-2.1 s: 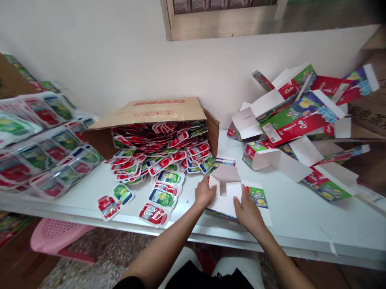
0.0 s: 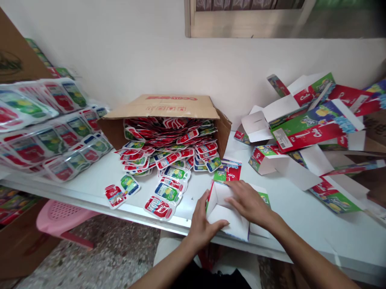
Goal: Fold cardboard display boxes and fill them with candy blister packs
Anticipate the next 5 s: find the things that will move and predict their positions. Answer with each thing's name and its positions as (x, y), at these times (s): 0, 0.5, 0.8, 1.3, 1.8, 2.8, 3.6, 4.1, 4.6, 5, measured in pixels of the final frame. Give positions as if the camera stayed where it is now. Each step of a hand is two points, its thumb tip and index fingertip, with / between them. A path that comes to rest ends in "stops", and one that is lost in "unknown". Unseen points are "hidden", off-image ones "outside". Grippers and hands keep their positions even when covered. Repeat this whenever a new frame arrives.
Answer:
red and green Cola/Sprite display box: (229, 210) (214, 190) (213, 186) (214, 192) outside outside stops
red and green Cola/Sprite display box: (231, 173) (231, 173) (231, 173) (231, 173) (231, 173) (241, 194) (252, 201) (223, 160) (220, 166) (232, 188)
left hand: (225, 222)/(208, 191) (220, 221)/(194, 194) (210, 203)/(199, 188) (199, 194)/(200, 188) (229, 201)/(228, 193) (230, 241)/(232, 214) (239, 236)/(240, 213) (227, 183)/(233, 181) (231, 200)/(230, 183) (217, 200)/(211, 189)
right hand: (228, 199)/(223, 184) (244, 233)/(230, 223) (226, 183)/(220, 183) (241, 194)/(229, 187) outside (257, 221)/(254, 201) (283, 220)/(271, 215) (252, 205)/(267, 166) (234, 222)/(231, 187) (258, 194)/(252, 196)

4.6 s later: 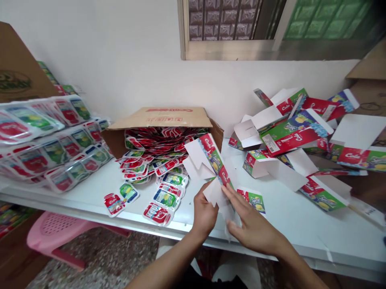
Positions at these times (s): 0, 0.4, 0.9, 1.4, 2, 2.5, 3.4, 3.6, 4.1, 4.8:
red and green Cola/Sprite display box: (212, 167) (224, 186) (228, 185) (228, 193) (237, 187) (230, 196) (232, 190) (233, 191) (233, 191) (233, 195)
left hand: (223, 197)/(222, 182) (211, 199)/(206, 189) (233, 233)/(233, 208) (233, 218)/(233, 197) (217, 208)/(229, 198) (216, 209)/(222, 201) (237, 217)/(240, 200) (237, 218)/(242, 201) (234, 216)/(243, 206) (217, 183)/(212, 174)
right hand: (227, 217)/(224, 186) (247, 191)/(243, 194) (252, 187)/(247, 186) (241, 204)/(239, 208) (251, 207)/(242, 197) (245, 209)/(249, 220) (243, 202)/(247, 204) (251, 203)/(259, 192) (244, 187)/(245, 186) (245, 195)/(248, 191)

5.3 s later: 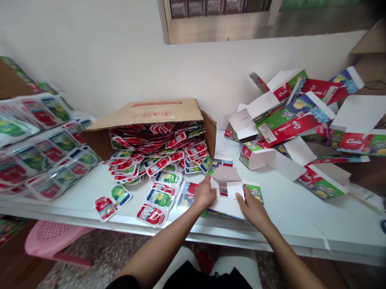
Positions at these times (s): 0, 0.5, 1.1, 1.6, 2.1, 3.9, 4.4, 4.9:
red and green Cola/Sprite display box: (227, 194) (227, 197) (221, 200) (220, 205) (224, 233) (358, 60) (364, 64) (364, 64)
red and green Cola/Sprite display box: (253, 193) (253, 193) (253, 193) (253, 193) (253, 193) (253, 193) (233, 202) (237, 183)
left hand: (214, 190)/(210, 175) (216, 189)/(210, 174) (219, 208)/(207, 183) (215, 203)/(207, 187) (211, 267)/(198, 223) (209, 219)/(209, 203) (221, 241)/(222, 219) (222, 214)/(229, 208)
right hand: (238, 194)/(242, 185) (232, 176)/(229, 172) (228, 194)/(223, 178) (224, 195)/(223, 183) (245, 257)/(229, 247) (331, 105)/(325, 94) (247, 245)/(246, 217) (261, 195)/(282, 173)

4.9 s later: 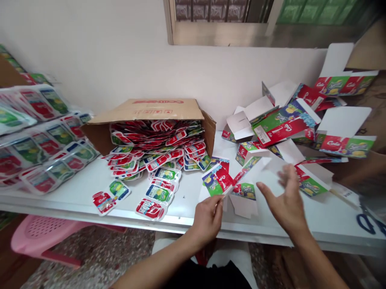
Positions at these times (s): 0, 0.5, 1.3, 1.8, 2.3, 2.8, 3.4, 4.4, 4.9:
red and green Cola/Sprite display box: (235, 177) (215, 180) (234, 177) (232, 185) (230, 184) (226, 182) (227, 183) (230, 189) (228, 188)
left hand: (222, 205)/(227, 200) (222, 198)/(219, 186) (197, 192)/(207, 183) (214, 209)/(222, 193) (206, 195)/(217, 188) (215, 194)/(217, 179) (233, 210)/(239, 197) (231, 213)/(239, 201) (231, 213)/(239, 204)
right hand: (257, 187)/(275, 168) (215, 212)/(219, 184) (254, 188)/(252, 185) (241, 197)/(242, 188) (252, 200)/(240, 187) (239, 191)/(243, 196) (239, 190)/(241, 202) (240, 181)/(246, 180) (238, 185)/(240, 179)

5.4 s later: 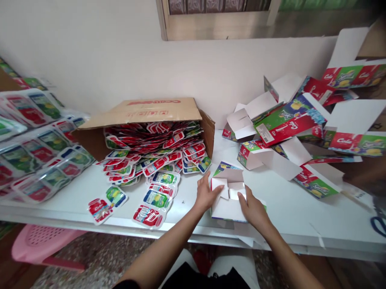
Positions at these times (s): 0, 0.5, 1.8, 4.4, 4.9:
red and green Cola/Sprite display box: (229, 196) (234, 200) (224, 205) (216, 201) (242, 159)
left hand: (220, 185)/(210, 173) (222, 188)/(217, 175) (227, 219)/(211, 187) (209, 213)/(203, 199) (214, 198)/(205, 176)

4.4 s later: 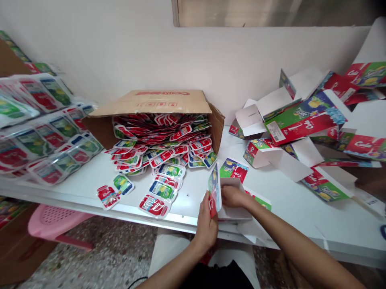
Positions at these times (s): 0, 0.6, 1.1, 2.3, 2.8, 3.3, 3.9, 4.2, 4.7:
red and green Cola/Sprite display box: (226, 197) (258, 156) (370, 16) (352, 52) stops
red and green Cola/Sprite display box: (238, 177) (238, 177) (238, 177) (232, 173) (230, 175) (217, 179) (220, 199) (231, 187) (215, 171)
left hand: (215, 208)/(208, 193) (223, 193)/(213, 171) (219, 198)/(219, 188) (231, 213)/(229, 214) (234, 219)/(228, 186) unknown
right hand: (223, 202)/(219, 200) (284, 182)/(277, 179) (291, 149)/(288, 136) (222, 210)/(226, 181) (222, 221)/(224, 188) (229, 213)/(232, 225) (242, 196)/(247, 216) (257, 177)/(262, 194) (241, 184)/(240, 197)

